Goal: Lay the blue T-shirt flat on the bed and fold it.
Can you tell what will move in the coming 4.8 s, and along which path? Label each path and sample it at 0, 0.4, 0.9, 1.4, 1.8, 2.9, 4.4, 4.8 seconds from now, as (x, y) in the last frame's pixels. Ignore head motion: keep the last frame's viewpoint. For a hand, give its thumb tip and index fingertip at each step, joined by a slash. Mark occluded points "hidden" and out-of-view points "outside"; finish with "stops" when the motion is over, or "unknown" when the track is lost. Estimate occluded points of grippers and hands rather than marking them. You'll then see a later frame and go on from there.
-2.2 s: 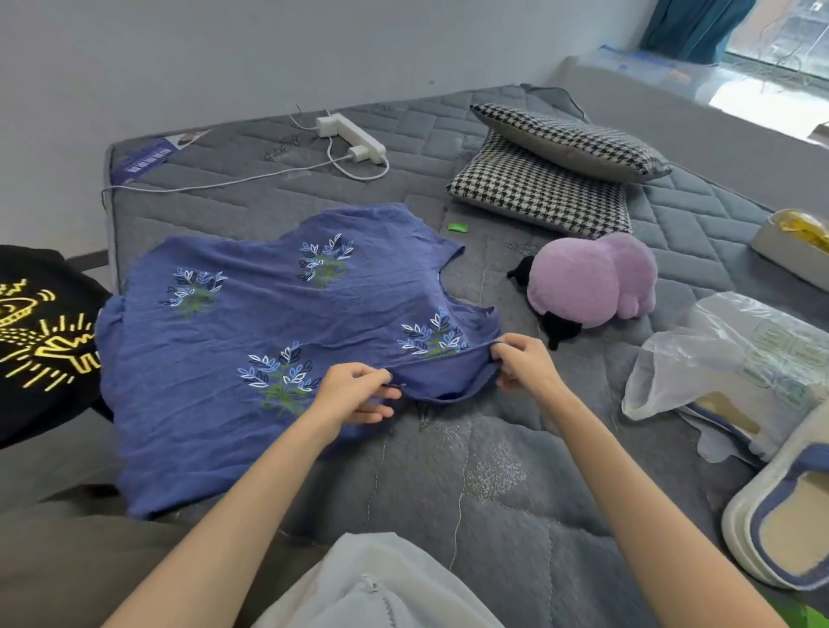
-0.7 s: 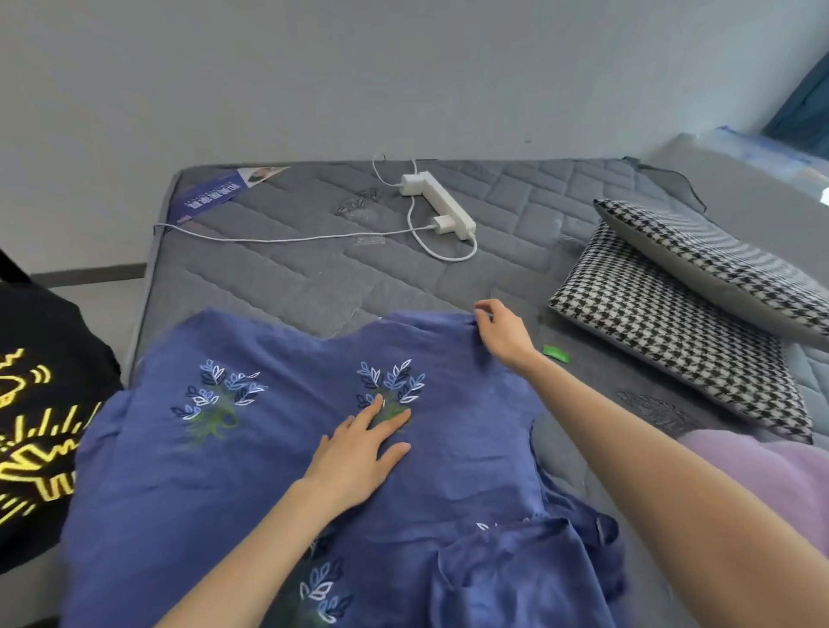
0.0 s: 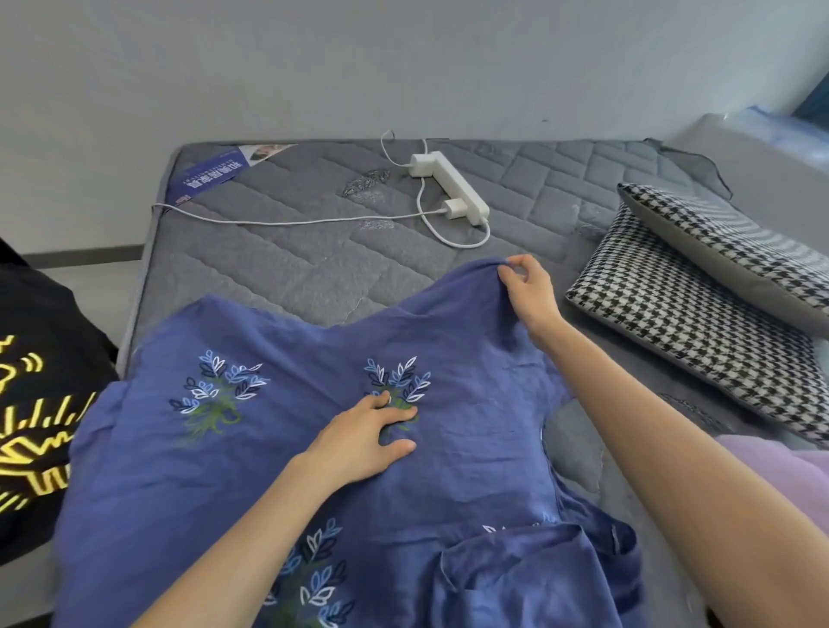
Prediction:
blue embroidered T-shirt: (330, 466) (341, 468) (336, 468) (331, 474) (349, 474) (344, 470) (351, 490) (351, 494)
left hand: (415, 440)/(418, 401) (416, 442)/(417, 403) (415, 442)/(416, 405) (444, 355)/(429, 324) (413, 340)/(414, 336) (398, 347)/(392, 366) outside/(588, 569) outside/(585, 620)
right hand: (500, 268)/(498, 268) (457, 331)/(469, 303) (517, 340)/(499, 335) (486, 431)/(489, 428) (494, 425)/(492, 415) (527, 369)/(537, 384) (565, 385)/(567, 395) (525, 372)/(528, 381)

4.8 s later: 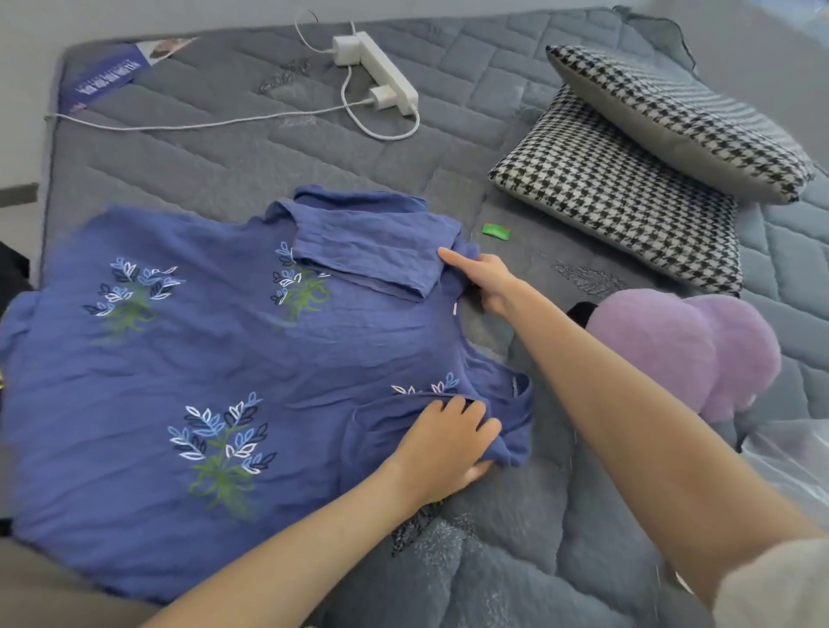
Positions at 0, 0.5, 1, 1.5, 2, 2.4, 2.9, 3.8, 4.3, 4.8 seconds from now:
blue embroidered T-shirt: (266, 369) (262, 371) (220, 383) (175, 411) (169, 419) (180, 413) (194, 408) (137, 423) (133, 428) (150, 418)
left hand: (486, 477)/(476, 448) (475, 428)/(484, 424) (330, 453)/(325, 440) (207, 545)/(214, 474) (159, 542)/(147, 516) (159, 483)/(138, 493) (159, 496)/(164, 482) (24, 508)/(24, 480) (8, 504)/outside (153, 470)/(75, 415)
right hand: (435, 251)/(444, 263) (452, 238)/(459, 228) (382, 183)/(385, 191) (225, 227)/(232, 241) (147, 272)/(163, 258) (159, 285)/(153, 261) (166, 293)/(177, 267) (76, 245)/(67, 250) (58, 297)/(35, 253) (116, 314)/(108, 281)

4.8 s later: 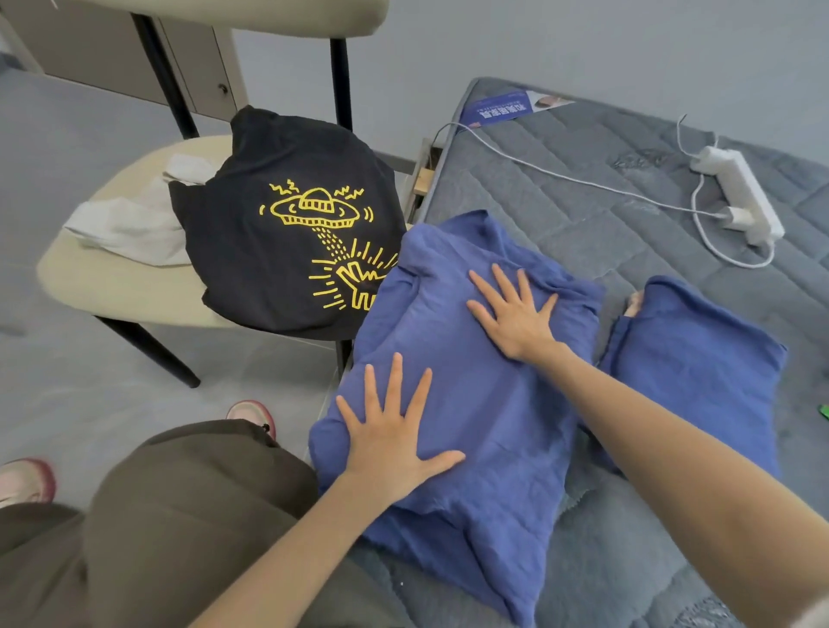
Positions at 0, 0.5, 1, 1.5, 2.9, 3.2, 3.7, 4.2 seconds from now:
blue embroidered T-shirt: (460, 401) (461, 404) (464, 408) (465, 416) (486, 448) (486, 406) (484, 384) (478, 381)
left hand: (462, 453)/(426, 369) (424, 416)/(388, 357) (371, 432)/(346, 404) (379, 548)/(429, 465) (406, 437)/(398, 442) (438, 358)/(428, 350) (433, 327)/(432, 312) (426, 486)/(453, 405)
right hand: (470, 303)/(472, 273) (510, 338)/(511, 310) (511, 540)/(505, 496) (505, 604)/(480, 555) (595, 519)/(590, 548) (595, 426)/(601, 449) (581, 382)/(587, 392) (491, 519)/(492, 442)

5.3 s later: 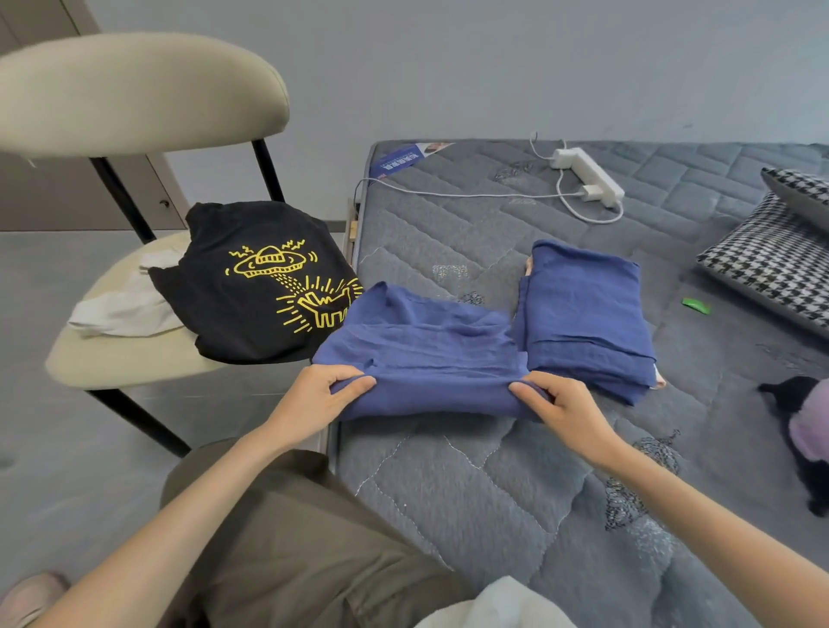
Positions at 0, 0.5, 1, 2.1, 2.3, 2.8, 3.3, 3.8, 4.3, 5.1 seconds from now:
blue embroidered T-shirt: (430, 363) (435, 383) (434, 384) (429, 393) (430, 389) (431, 380) (426, 382) (467, 334) (566, 323) (567, 342)
left hand: (370, 377)/(369, 395) (375, 347)/(380, 351) (400, 293)/(393, 302) (394, 342)/(380, 315) (381, 347)/(346, 327) (392, 343)/(349, 338) (385, 340)/(367, 350) (434, 275)/(424, 277) (581, 223)/(574, 227) (602, 270)/(598, 247)
right hand: (511, 386)/(542, 407) (513, 359)/(533, 382) (508, 321)/(520, 333) (493, 372)/(489, 346) (510, 376)/(514, 357) (494, 367)/(528, 363) (481, 355)/(502, 355) (541, 300)/(544, 301) (644, 311)/(661, 319) (665, 325)/(646, 356)

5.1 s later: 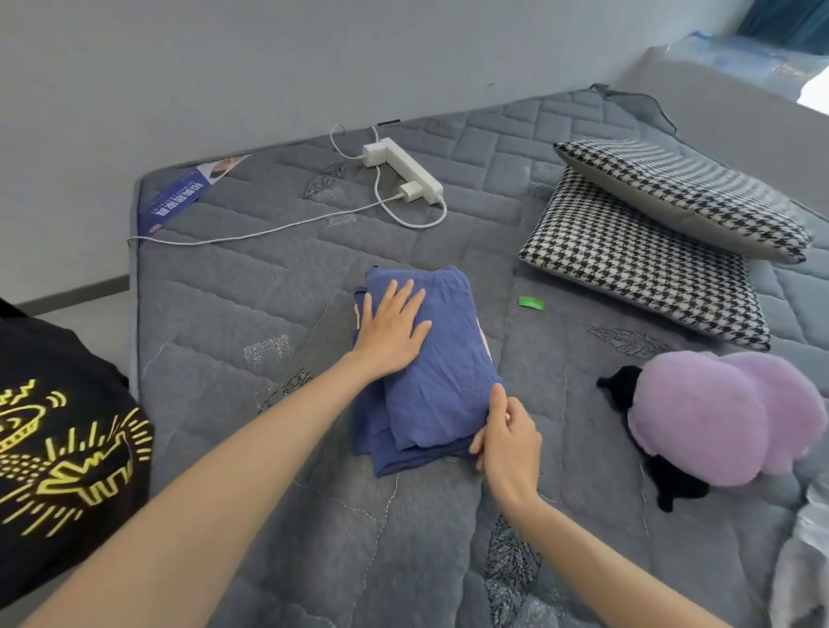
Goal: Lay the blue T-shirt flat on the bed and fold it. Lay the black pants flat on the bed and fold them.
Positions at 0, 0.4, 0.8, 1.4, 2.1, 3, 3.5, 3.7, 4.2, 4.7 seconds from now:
blue embroidered T-shirt: (434, 356) (427, 352) (426, 349) (429, 349) (432, 336) stops
black pants with yellow UFO print: (58, 440) (58, 440) (58, 440) (58, 440) (58, 440) (58, 440) (34, 436) (10, 451) outside (3, 493)
left hand: (427, 318)/(418, 286) (415, 367)/(403, 330) (414, 371)/(398, 334) (402, 391)/(386, 353) (113, 430)/(96, 390) outside outside outside outside outside
right hand: (496, 385)/(487, 425) (440, 371)/(439, 341) (440, 385)/(443, 352) (446, 382)/(447, 354) (208, 380)/(199, 352) outside outside outside outside outside

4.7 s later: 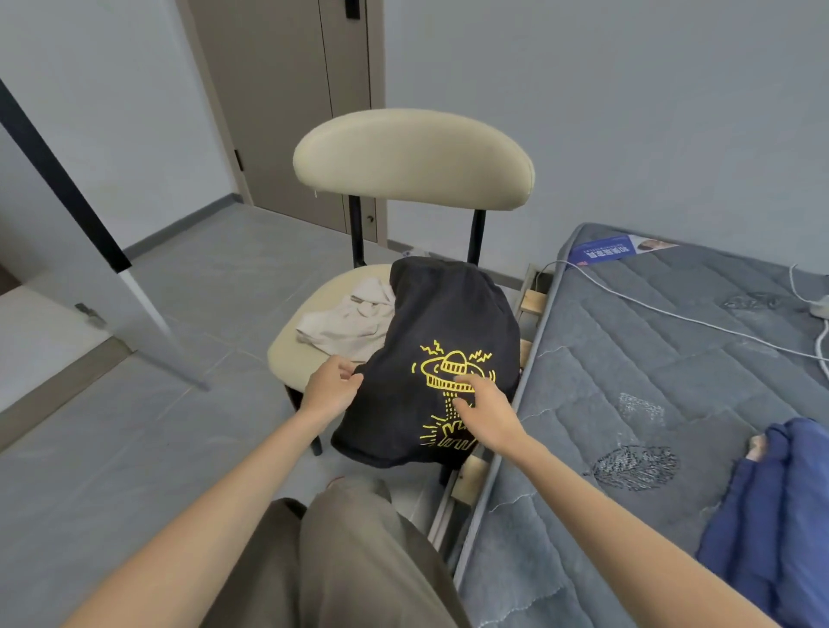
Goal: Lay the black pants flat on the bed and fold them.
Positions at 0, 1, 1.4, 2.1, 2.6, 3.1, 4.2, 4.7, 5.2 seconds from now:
black pants with yellow UFO print: (438, 363) (444, 379) (440, 353) (422, 340) (287, 298) (252, 312) (288, 311) (318, 319) (297, 310)
left hand: (361, 372)/(353, 368) (418, 351)/(423, 322) (396, 280)/(402, 279) (365, 208)/(380, 238) outside (101, 233)/(59, 153) outside (219, 305)/(199, 237) (175, 366)/(165, 376)
right hand: (455, 396)/(454, 375) (481, 291)/(504, 293) (461, 244)/(459, 232) (459, 92)/(435, 75) outside outside outside (142, 2)/(134, 34) outside

